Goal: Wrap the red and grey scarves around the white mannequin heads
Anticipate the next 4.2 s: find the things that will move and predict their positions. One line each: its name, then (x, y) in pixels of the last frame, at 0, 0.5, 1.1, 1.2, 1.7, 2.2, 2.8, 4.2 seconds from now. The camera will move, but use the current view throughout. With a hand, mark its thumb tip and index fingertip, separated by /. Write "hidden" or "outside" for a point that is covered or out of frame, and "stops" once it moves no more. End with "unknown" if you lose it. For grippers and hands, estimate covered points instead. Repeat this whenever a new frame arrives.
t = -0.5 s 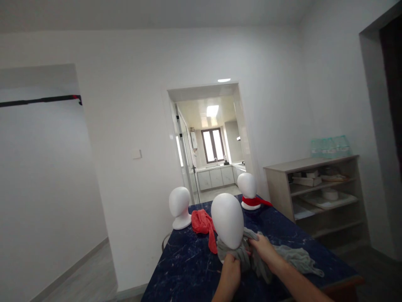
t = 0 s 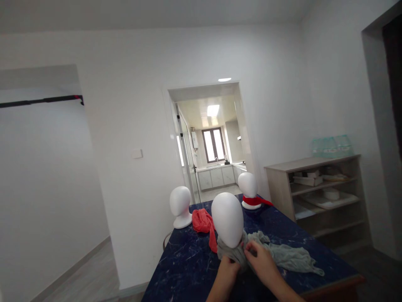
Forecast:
grey scarf: (276, 254) (272, 253) (274, 254) (273, 253) (276, 256) (243, 262) (248, 263) (269, 229)
left hand: (246, 261)/(243, 246) (248, 257)/(246, 244) (244, 255)/(243, 250) (241, 253)/(241, 250) (240, 258)/(240, 244) (244, 259)/(242, 248) (243, 258)/(240, 250) (232, 268)/(221, 232)

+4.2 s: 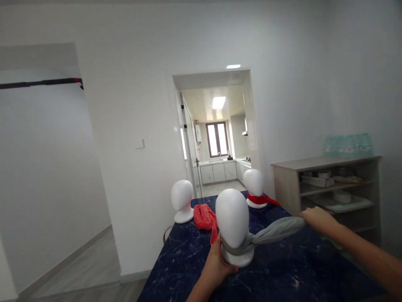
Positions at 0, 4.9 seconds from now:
grey scarf: (276, 231) (289, 218)
white mannequin head: (233, 223) (272, 198)
white mannequin head: (182, 200) (235, 222)
left hand: (236, 272)/(224, 231) (238, 251)/(227, 230)
right hand: (310, 222)/(305, 223) (248, 240)/(244, 235)

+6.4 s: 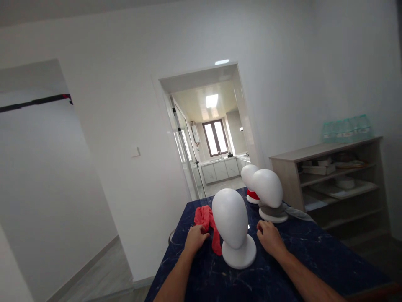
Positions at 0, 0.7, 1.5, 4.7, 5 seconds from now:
red scarf: (205, 220) (171, 255) (198, 232) (242, 260) (241, 264)
left hand: (209, 232)/(206, 231) (166, 217)/(163, 218) (186, 191)/(191, 180) (239, 269)/(239, 251) unknown
right hand: (260, 230)/(259, 231) (268, 215)/(268, 216) (203, 246)/(197, 231) (252, 238)/(255, 238) (248, 254)/(245, 249)

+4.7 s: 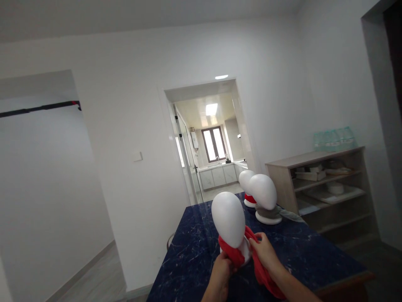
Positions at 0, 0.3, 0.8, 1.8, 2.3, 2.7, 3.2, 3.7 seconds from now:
red scarf: (240, 256) (239, 257) (235, 256) (234, 251) (234, 249) (234, 250) (236, 250) (232, 255)
right hand: (249, 237)/(251, 237) (245, 250)/(243, 247) (237, 249)/(236, 247) (239, 260)/(235, 250) (241, 254)/(237, 251) (243, 254)/(241, 248) stops

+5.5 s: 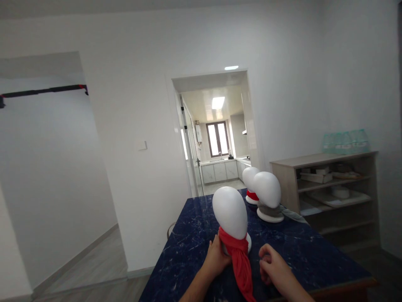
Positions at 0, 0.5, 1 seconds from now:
right hand: (258, 260)/(259, 258) (260, 262)/(259, 256) (254, 250)/(258, 247)

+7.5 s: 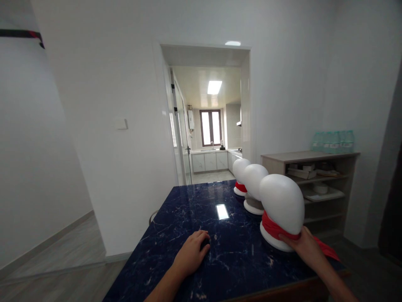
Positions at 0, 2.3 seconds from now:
left hand: (208, 246)/(211, 242) (209, 235)/(199, 219)

